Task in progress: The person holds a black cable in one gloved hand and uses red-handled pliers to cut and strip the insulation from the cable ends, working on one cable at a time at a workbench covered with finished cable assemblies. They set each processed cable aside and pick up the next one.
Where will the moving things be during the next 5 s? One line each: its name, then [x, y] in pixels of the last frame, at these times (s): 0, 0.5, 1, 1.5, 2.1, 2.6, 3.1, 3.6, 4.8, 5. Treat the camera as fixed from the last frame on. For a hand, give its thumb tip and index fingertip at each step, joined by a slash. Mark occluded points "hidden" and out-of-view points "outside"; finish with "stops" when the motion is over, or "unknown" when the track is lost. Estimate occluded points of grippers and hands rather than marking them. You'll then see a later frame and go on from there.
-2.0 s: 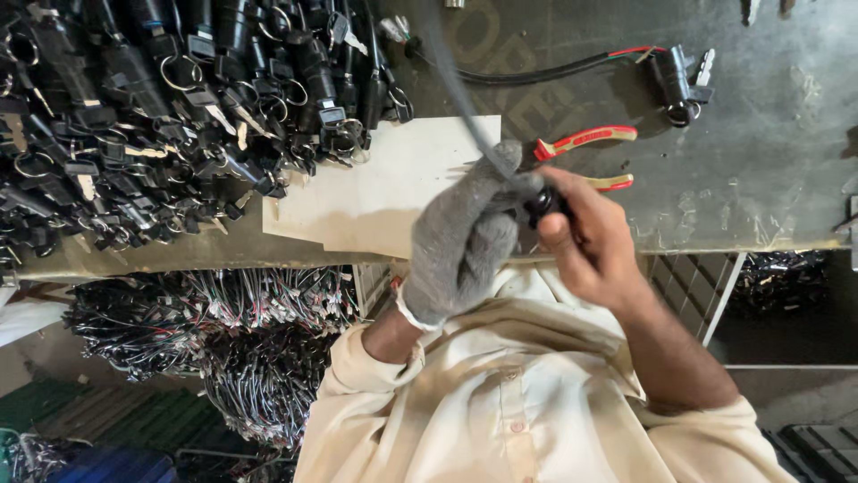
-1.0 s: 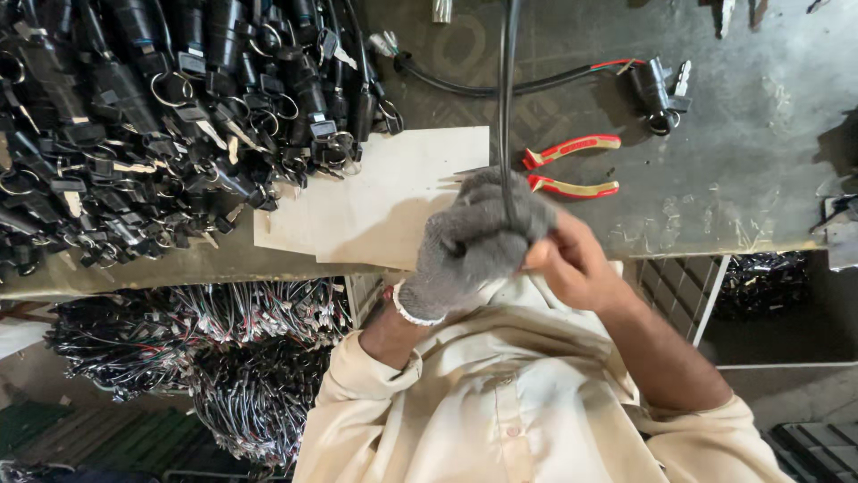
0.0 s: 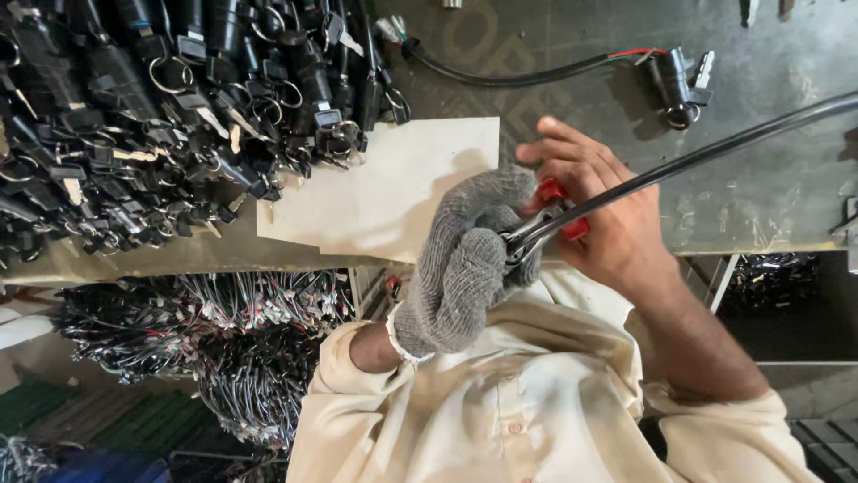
red-handled pliers: [555, 213] [553, 209] [558, 233] [544, 237] [564, 233] [540, 172] [563, 162] stops
black cable with ignition switch: [610, 197] [573, 167] [585, 171] [578, 156] [612, 228] [271, 171] hidden hidden hidden hidden
black cable with ignition switch: [582, 67] [582, 67] [582, 67] [582, 67] [582, 67] [582, 67] [657, 124] [735, 209] [660, 357] [660, 295]
left hand: [503, 244]/[522, 190] [521, 258]/[500, 181] [511, 244]/[493, 189] [509, 237]/[497, 177] [532, 291]/[549, 219] [315, 171]/[201, 112] [514, 198]/[491, 125] [586, 300]/[596, 241] [634, 371]/[650, 347] [607, 310]/[613, 290]
right hand: [531, 225]/[560, 205] [538, 210]/[541, 177] [534, 229]/[562, 207] [527, 244]/[542, 212] [491, 220]/[536, 209] [507, 202]/[543, 127] [668, 40]/[666, 38] [811, 205]/[745, 209] outside/[803, 400] outside/[808, 347]

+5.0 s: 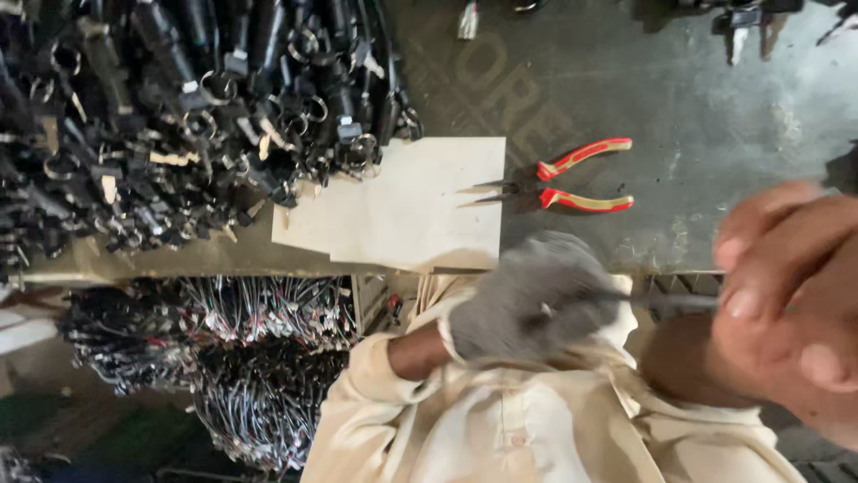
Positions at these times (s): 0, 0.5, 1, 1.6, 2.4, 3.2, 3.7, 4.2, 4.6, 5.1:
red-handled pliers: [560, 182] [560, 182] [560, 182] [560, 182] [560, 182] [560, 182] [653, 206] [567, 242] [562, 251] [566, 251]
black cable with ignition switch: [657, 302] [459, 194] [462, 234] [520, 161] [460, 214] [493, 133] [604, 203] [612, 206] [590, 190] [611, 185]
left hand: [608, 317]/[614, 298] [517, 213]/[510, 185] [536, 257]/[512, 209] [519, 245]/[529, 189] [539, 255]/[553, 220] [499, 215]/[507, 174] [524, 263]/[544, 234] [531, 298]/[537, 234] [521, 274]/[506, 200] [514, 251]/[508, 208]
right hand: [846, 357]/[796, 352] [534, 231]/[569, 200] [555, 255]/[547, 217] [566, 239]/[546, 208] [534, 266]/[523, 261] [515, 272]/[558, 185] [608, 229]/[595, 201] [522, 238]/[576, 228] [544, 253]/[557, 220] [562, 253]/[573, 230]

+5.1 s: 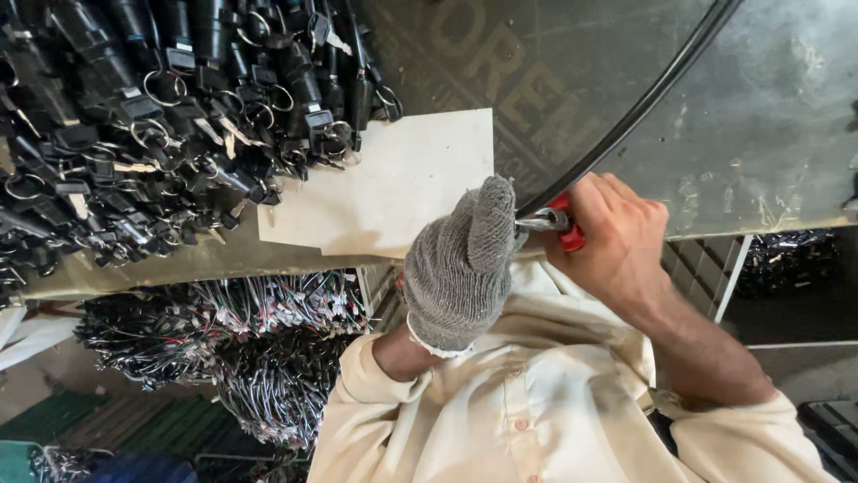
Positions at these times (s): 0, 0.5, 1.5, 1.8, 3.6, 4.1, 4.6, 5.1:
red-handled pliers: [560, 223] [563, 199] [570, 127] stops
black cable with ignition switch: [601, 150] [620, 204] hidden hidden hidden hidden hidden hidden
left hand: [504, 229]/[491, 186] [539, 284]/[530, 195] [283, 144]/[254, 78] [461, 212]/[459, 165] [473, 191]/[456, 151] [533, 215]/[532, 173] [576, 213]/[576, 159] [526, 208]/[547, 185]
right hand: [557, 224]/[566, 200] [508, 211]/[551, 195] [515, 67]/outside [533, 196]/[495, 154] unknown

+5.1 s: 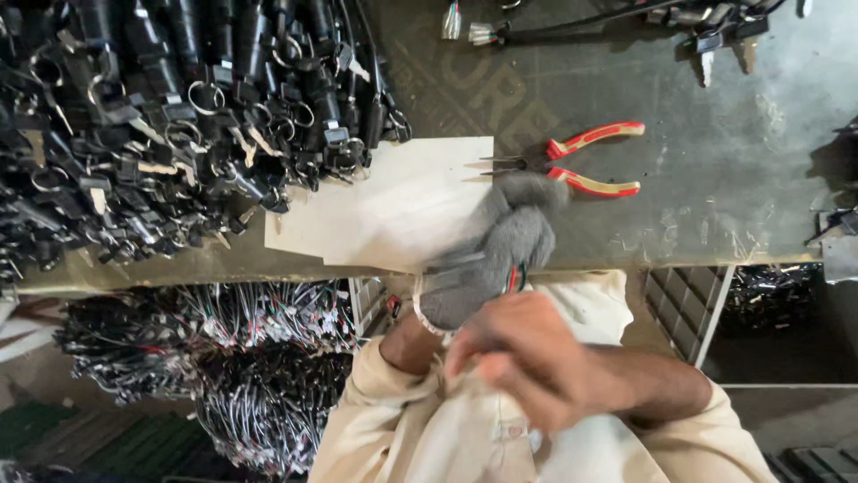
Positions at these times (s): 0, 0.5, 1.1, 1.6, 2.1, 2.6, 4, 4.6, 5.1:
black cable with ignition switch: [515, 282] [460, 268] [549, 273] [608, 307] [472, 177] [438, 226] hidden [437, 192] [428, 205]
left hand: [525, 233]/[545, 213] [424, 260]/[397, 244] [565, 343]/[554, 260] [577, 322]/[572, 281] [487, 217]/[502, 187] [494, 247]/[469, 206] [573, 279]/[586, 276] [514, 233]/[495, 199] [517, 230]/[486, 199]
right hand: [508, 368]/[488, 351] [484, 302]/[495, 292] [585, 301]/[542, 251] outside/[718, 282] [511, 251]/[496, 217] [522, 252]/[522, 210] outside/[855, 146] [533, 242]/[530, 205] [537, 237]/[533, 201]

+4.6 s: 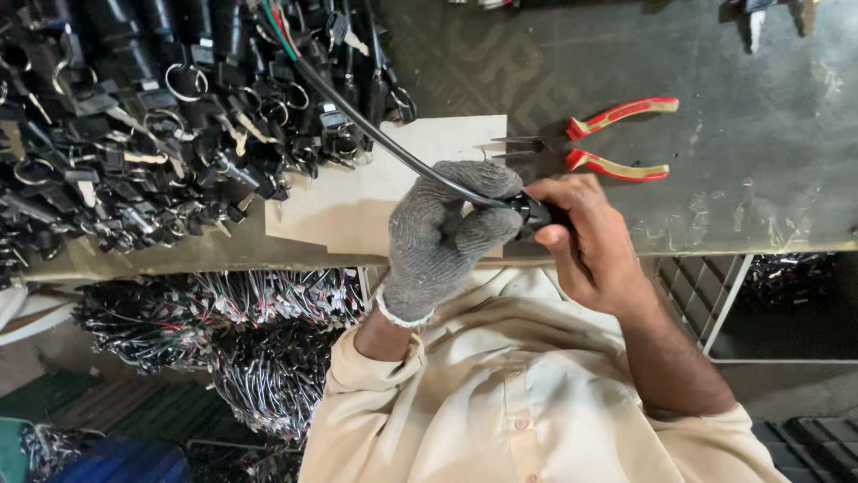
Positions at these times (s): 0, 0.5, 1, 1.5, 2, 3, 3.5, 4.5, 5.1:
red-handled pliers: [591, 142] [591, 142] [591, 142] [591, 142] [591, 142] [681, 204] [568, 217] [562, 225] [568, 233]
black cable with ignition switch: [436, 177] [427, 190] [462, 177] [451, 206] [439, 271] [595, 161] [602, 175] [568, 161] [613, 156]
left hand: [517, 219]/[497, 184] [520, 217]/[488, 184] [525, 228]/[509, 172] [548, 245]/[563, 203] [547, 281]/[558, 253] [537, 248]/[560, 202] [518, 259]/[526, 187] [535, 254]/[513, 184] [512, 237]/[516, 190]
right hand: [537, 228]/[535, 188] [542, 221]/[537, 186] [550, 221]/[538, 199] [546, 233]/[526, 221] [549, 282]/[509, 233] [626, 218]/[620, 177] [529, 218]/[561, 177] [545, 233]/[560, 193] [559, 232]/[575, 207]

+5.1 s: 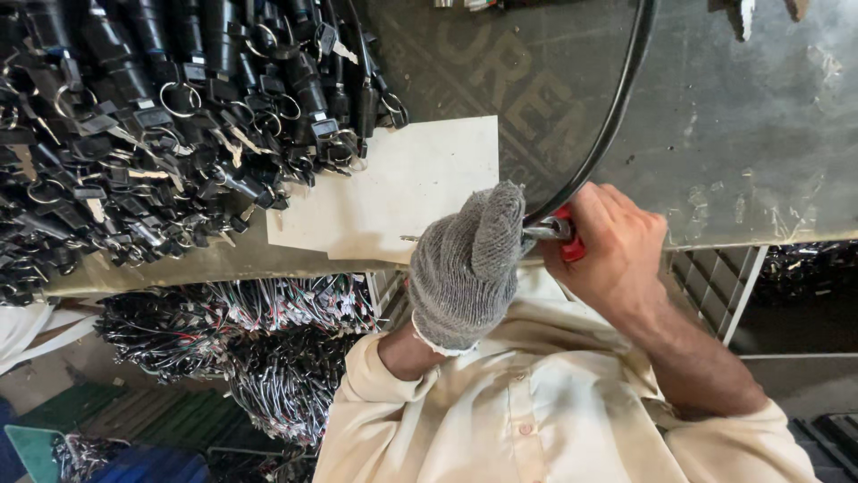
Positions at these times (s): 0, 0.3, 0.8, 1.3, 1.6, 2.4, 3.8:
red-handled pliers: [560, 232] [559, 226] [580, 235] [602, 135] stops
black cable with ignition switch: [597, 154] [595, 148] [622, 185] [139, 87] hidden hidden hidden
black cable with ignition switch: hidden hidden hidden hidden hidden [526, 283] [450, 168]
left hand: [502, 239]/[499, 192] [512, 248]/[510, 186] [533, 270]/[530, 201] [234, 178]/[138, 134] [480, 186]/[442, 127] [499, 193]/[536, 201] [490, 235]/[497, 210]
right hand: [551, 232]/[565, 206] [541, 219]/[559, 199] [516, 225]/[554, 200] [607, 81]/[638, 15] outside [551, 307]/[541, 285] [528, 247]/[504, 188]

